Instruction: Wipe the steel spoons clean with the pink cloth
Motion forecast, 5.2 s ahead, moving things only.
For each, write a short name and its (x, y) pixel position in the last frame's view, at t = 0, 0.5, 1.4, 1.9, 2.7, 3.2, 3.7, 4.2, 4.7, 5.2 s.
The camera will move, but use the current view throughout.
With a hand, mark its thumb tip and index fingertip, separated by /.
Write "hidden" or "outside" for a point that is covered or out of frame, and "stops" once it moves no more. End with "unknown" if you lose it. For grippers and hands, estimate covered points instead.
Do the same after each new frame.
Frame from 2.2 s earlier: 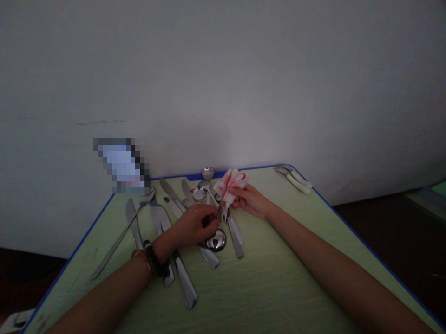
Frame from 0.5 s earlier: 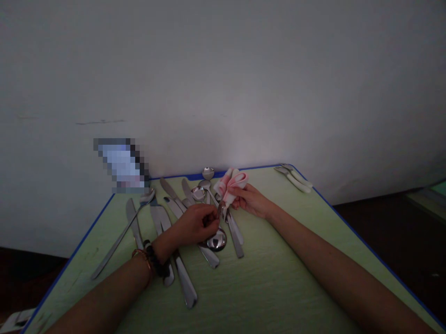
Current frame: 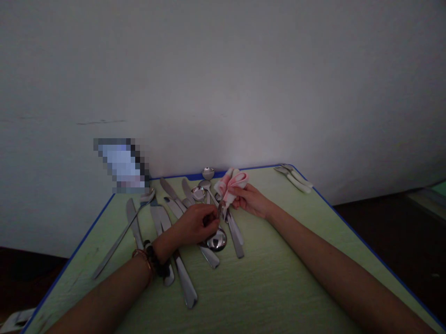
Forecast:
white-handled steel fork: (224, 203) (224, 203) (226, 200) (226, 197) (218, 192) (218, 193) (227, 199) stops
left hand: (216, 221)/(211, 226) (216, 220)/(212, 226) (223, 220)/(214, 223) (214, 212)/(208, 225) (197, 197)/(204, 192) (195, 197)/(209, 189) (219, 216)/(219, 210) (222, 216)/(216, 224) (214, 215)/(205, 227) (218, 216)/(207, 227)
right hand: (229, 189)/(229, 192) (229, 189)/(228, 192) (233, 183)/(231, 187) (237, 176)/(239, 184) (235, 178)/(231, 182) (235, 182)/(228, 184) (235, 178)/(232, 182) (232, 182)/(229, 184) (244, 167)/(237, 178) (235, 177)/(231, 185)

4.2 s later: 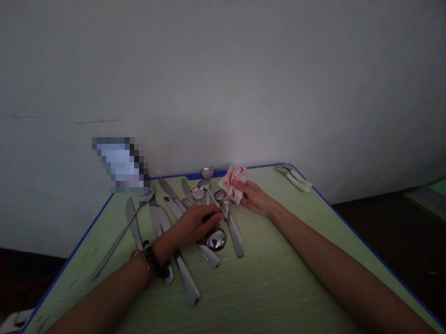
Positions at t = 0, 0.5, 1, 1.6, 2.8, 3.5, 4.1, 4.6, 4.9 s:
white-handled steel fork: (227, 199) (227, 198) (226, 198) (225, 198) (216, 198) (213, 186) (212, 204) (209, 192) (204, 191)
left hand: (222, 216)/(216, 224) (213, 215)/(205, 227) (217, 215)/(206, 227) (215, 215)/(205, 227) (196, 196)/(197, 217) (196, 192)/(204, 198) (218, 207)/(218, 198) (208, 193)/(205, 191) (201, 189)/(202, 189)
right hand: (232, 181)/(228, 184) (244, 166)/(237, 178) (235, 176)/(231, 184) (234, 176)/(229, 183) (236, 187)/(229, 189) (234, 179)/(226, 181) (231, 186)/(222, 189) (233, 180)/(230, 182) (237, 182)/(233, 179)

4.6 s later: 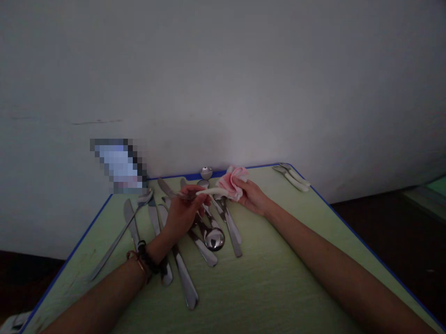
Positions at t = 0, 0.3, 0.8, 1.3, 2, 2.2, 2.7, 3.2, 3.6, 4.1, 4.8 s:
white-handled steel fork: (207, 192) (202, 191) (194, 197) (194, 193) (203, 192) (207, 197) (212, 200) stops
left hand: (206, 193)/(204, 191) (199, 189)/(200, 189) (190, 187)/(196, 193) (196, 187)/(205, 185) (206, 197)/(205, 188) (210, 200)/(210, 197) (210, 207)/(216, 200) (214, 206)/(219, 201) stops
right hand: (232, 180)/(229, 181) (236, 182)/(231, 179) (236, 181)/(229, 177) (234, 181)/(229, 180) (243, 170)/(227, 168) (239, 172)/(226, 171) (235, 184)/(229, 179) (234, 180)/(226, 179) (236, 180)/(226, 180) (226, 193)/(221, 185) (231, 185)/(227, 179)

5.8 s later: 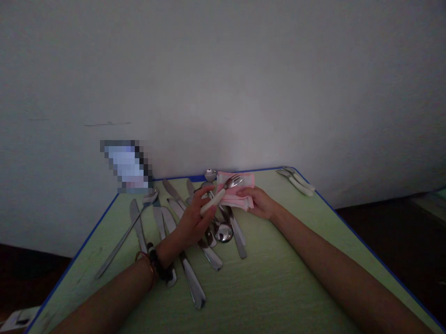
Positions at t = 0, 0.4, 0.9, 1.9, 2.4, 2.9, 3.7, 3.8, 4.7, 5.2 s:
pink and white cloth: (235, 190) (234, 189) (233, 191) (234, 189) (234, 188) (231, 189) (224, 187) (224, 187) (224, 180) (222, 182)
white-handled steel fork: (220, 195) (207, 184) (220, 189) (232, 196) (232, 192) (231, 193) (227, 204) (227, 205) (225, 200) (215, 194)
left hand: (215, 205)/(214, 187) (207, 197)/(206, 187) (216, 204)/(213, 188) (227, 221)/(234, 205) (225, 215)/(230, 202) (225, 216)/(231, 202) (223, 214)/(232, 206) (224, 215)/(233, 205) (227, 220)/(234, 204) (223, 214)/(221, 202)
right hand: (237, 195)/(230, 187) (236, 195)/(229, 186) (235, 195)/(229, 187) (235, 191)/(230, 186) (252, 172)/(230, 177) (242, 176)/(227, 181) (237, 188)/(233, 185) (236, 189)/(231, 185) (239, 178)/(232, 181) (238, 180)/(230, 179)

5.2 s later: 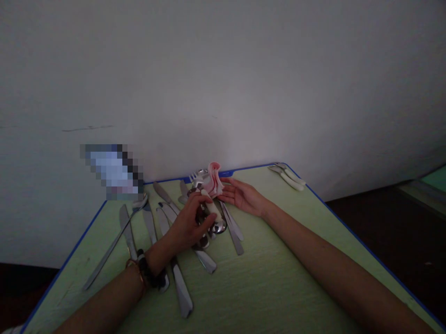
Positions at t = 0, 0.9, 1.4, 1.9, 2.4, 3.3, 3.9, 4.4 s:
pink and white cloth: (213, 182) (215, 183) (223, 180) (221, 188) (221, 189) (221, 193) (221, 193) (221, 188)
white-handled steel fork: (205, 195) (205, 198) (210, 189) (216, 190) (216, 189) (219, 196) (219, 197) (219, 191)
left hand: (213, 214)/(212, 203) (217, 220)/(211, 196) (214, 214)/(220, 196) (214, 215)/(221, 203) (212, 212)/(218, 210) (218, 222)/(226, 216) (218, 222)/(225, 217) (215, 216)/(222, 210)
right hand: (228, 179)/(220, 179) (225, 181)/(222, 179) (228, 174)/(224, 179) (227, 186)/(228, 176) (229, 180)/(223, 179) (224, 189)/(218, 179) (223, 190)/(221, 185) (227, 182)/(224, 184)

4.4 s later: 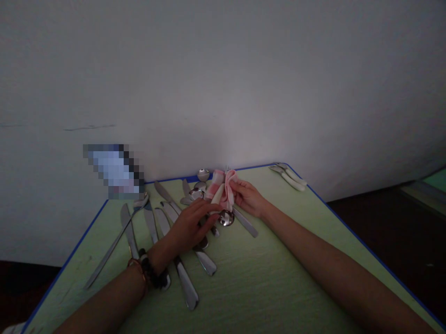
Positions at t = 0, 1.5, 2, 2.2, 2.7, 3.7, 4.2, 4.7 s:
left hand: (216, 215)/(223, 210) (214, 211)/(211, 216) (218, 218)/(217, 215) (219, 220)/(217, 217) (216, 214)/(210, 219) (216, 215)/(214, 219) (213, 217)/(208, 225) (212, 212)/(207, 222)
right hand: (228, 182)/(225, 184) (229, 187)/(222, 180) (228, 190)/(221, 179) (227, 192)/(219, 180) (227, 193)/(223, 183) (226, 191)/(221, 183) (233, 176)/(228, 176) (231, 178)/(228, 180)

